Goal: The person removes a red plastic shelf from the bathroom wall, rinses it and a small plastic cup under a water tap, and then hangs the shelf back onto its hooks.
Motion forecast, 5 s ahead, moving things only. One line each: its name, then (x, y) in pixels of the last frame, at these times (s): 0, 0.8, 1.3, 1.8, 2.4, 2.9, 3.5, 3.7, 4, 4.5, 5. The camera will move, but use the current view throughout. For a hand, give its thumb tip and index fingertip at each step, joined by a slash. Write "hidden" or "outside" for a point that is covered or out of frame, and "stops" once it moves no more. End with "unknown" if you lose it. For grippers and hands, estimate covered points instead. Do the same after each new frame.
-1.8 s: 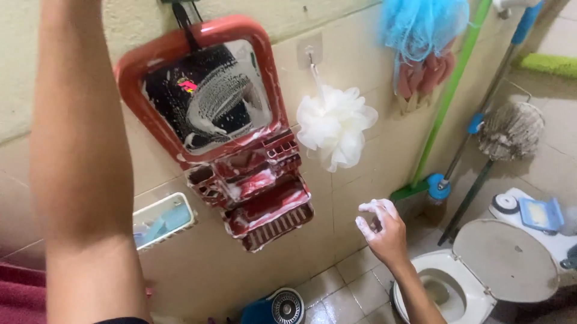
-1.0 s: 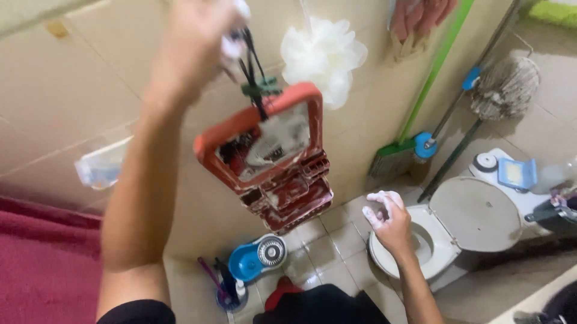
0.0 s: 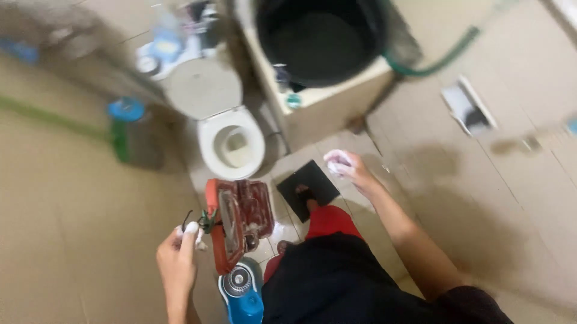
red plastic shelf with mirror: (239, 221) (341, 186) (379, 157) (388, 156) (393, 159) (426, 158) (432, 159) (426, 158) (420, 155) (411, 145) (412, 161)
left hand: (192, 227)/(202, 241) (315, 181)/(311, 181) (352, 159)/(342, 156) (381, 154)/(369, 154) (408, 162)/(398, 157) (449, 161)/(442, 160) (467, 158)/(456, 158) (472, 161)/(465, 155) (489, 175)/(474, 160) (457, 184)/(451, 169) (457, 174)/(461, 154)
right hand: (332, 167)/(326, 160) outside/(569, 69) (498, 178)/(469, 159) (417, 152)/(402, 157) (435, 150)/(433, 145) (453, 157)/(450, 147) (450, 176)/(453, 170) (440, 174)/(441, 173) (437, 172)/(439, 170) (440, 169)/(439, 171) (443, 194)/(444, 190)

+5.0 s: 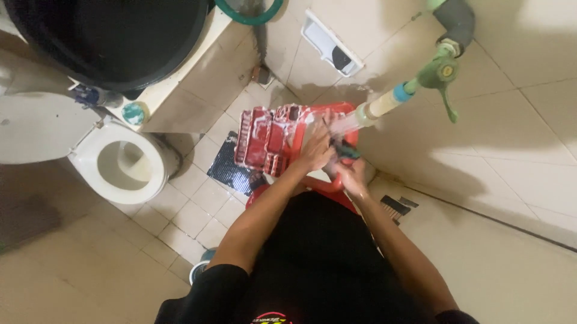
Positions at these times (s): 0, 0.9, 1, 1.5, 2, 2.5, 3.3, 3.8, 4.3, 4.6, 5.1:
red plastic shelf with mirror: (294, 142) (293, 136) (295, 136) (300, 122) (306, 127) (294, 138) (308, 121) (306, 135) (289, 145) (287, 146) (298, 142)
left hand: (339, 141)/(338, 117) (331, 112)/(320, 92) (332, 114)/(323, 89) (324, 127)/(319, 113) (339, 145)/(334, 137) (339, 130)/(331, 104) (310, 146)/(302, 150) (304, 156)/(290, 151) (293, 164)/(273, 153) (292, 163)/(272, 152) (309, 150)/(285, 142)
right hand: (332, 167)/(333, 161) (336, 160)/(338, 158) (331, 154)/(333, 151) (315, 134)/(318, 120) (334, 140)/(337, 135) (330, 159)/(340, 143) (333, 149)/(347, 136) (330, 177)/(335, 171) (314, 107)/(310, 120) (325, 107)/(313, 111) (320, 118)/(305, 127)

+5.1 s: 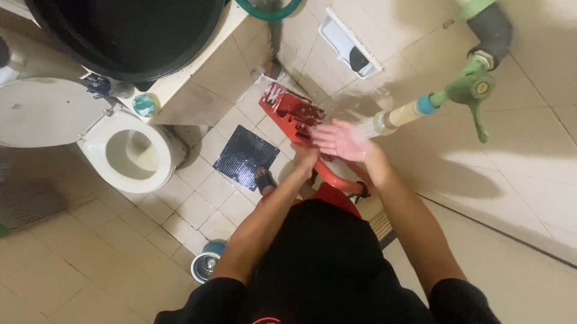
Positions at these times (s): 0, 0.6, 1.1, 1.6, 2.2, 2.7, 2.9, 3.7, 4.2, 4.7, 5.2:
red plastic shelf with mirror: (307, 140) (323, 144) (323, 147) (303, 148) (299, 154) (314, 159) (315, 160) (297, 157) (297, 160) (302, 160) (318, 144)
left hand: (318, 148)/(294, 139) (320, 156)/(308, 145) (310, 160)/(303, 149) (293, 163)/(284, 148) (289, 172)/(277, 156) (300, 176)/(290, 159) (299, 176)/(289, 158) (288, 173)/(276, 157) (287, 178)/(277, 162) (285, 177)/(280, 163) (320, 152)/(308, 146)
right hand: (333, 117)/(316, 125) (341, 111)/(320, 123) (368, 122)/(359, 122) (349, 145)/(343, 142) (386, 130)/(403, 105) (372, 130)/(397, 102) (374, 135)/(398, 95) (376, 135)/(396, 94) (377, 134)/(389, 110) (376, 133)/(385, 115) (369, 138)/(379, 120)

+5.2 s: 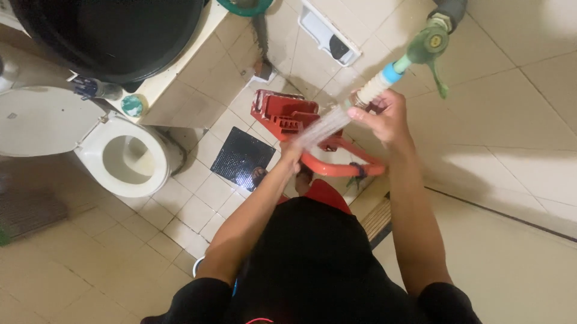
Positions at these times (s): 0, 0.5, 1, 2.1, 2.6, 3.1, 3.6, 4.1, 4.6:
red plastic shelf with mirror: (307, 133) (303, 123) (303, 130) (320, 152) (313, 149) (297, 150) (294, 153) (306, 163) (308, 157)
left hand: (309, 141)/(297, 136) (301, 126)/(301, 131) (302, 137)/(295, 134) (318, 168)/(306, 158) (311, 169)/(296, 156) (292, 169)/(277, 156) (288, 170)/(275, 159) (298, 177)/(284, 165) (314, 175)/(306, 169)
right hand: (347, 115)/(356, 96) (346, 116)/(353, 95) (342, 115)/(353, 89) (337, 104)/(356, 79) (344, 98)/(361, 75) (349, 98)/(364, 73) (347, 100)/(362, 76) (342, 101)/(359, 77) (337, 102)/(354, 83)

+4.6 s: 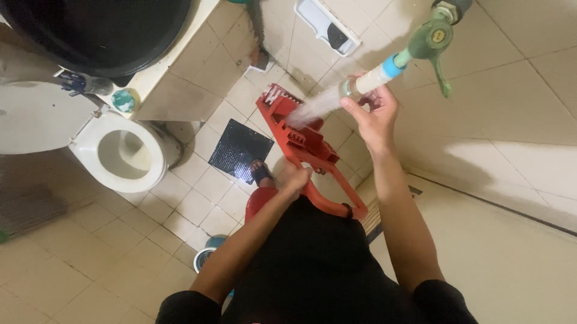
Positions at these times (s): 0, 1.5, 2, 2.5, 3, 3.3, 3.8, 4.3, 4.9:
red plastic shelf with mirror: (307, 153) (310, 150) (313, 156) (295, 154) (291, 155) (284, 150) (267, 142) (239, 148) (247, 146)
left hand: (313, 171)/(305, 165) (316, 167)/(307, 157) (312, 176)/(303, 168) (290, 174)/(279, 160) (273, 178)/(266, 158) (269, 177)/(262, 157) (229, 164)/(231, 144) (177, 177)/(197, 133) (179, 158)/(185, 149)
right hand: (336, 98)/(354, 78) (335, 92)/(359, 70) (339, 94)/(360, 72) (345, 95)/(361, 74) (320, 91)/(310, 92) (322, 77)/(314, 77) (326, 124)/(318, 132) (323, 138)/(321, 142) (307, 139)/(300, 140)

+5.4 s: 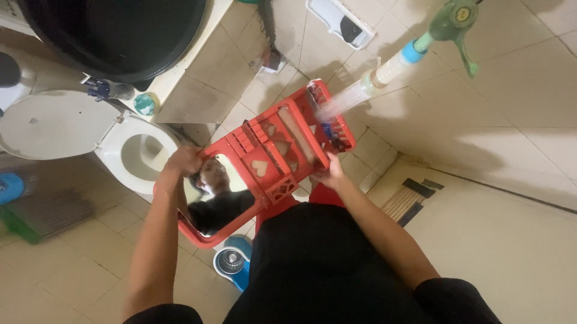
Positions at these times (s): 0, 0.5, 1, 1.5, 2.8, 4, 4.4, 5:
red plastic shelf with mirror: (257, 162) (261, 171) (266, 182) (261, 178) (236, 159) (293, 143) (286, 154) (281, 158)
left hand: (200, 159)/(206, 161) (203, 170)/(204, 168) (207, 172)/(209, 183) (209, 166)/(211, 171) (183, 177)/(185, 174) (320, 161)/(310, 160) (356, 94)/(357, 96) (341, 71)/(338, 77)
right hand: (327, 145)/(317, 157) (324, 165)/(320, 170) (330, 171)/(328, 173) (329, 175)/(324, 175) (339, 89)/(320, 95) (317, 145)/(319, 154) (318, 156)/(318, 155) (315, 160)/(318, 152)

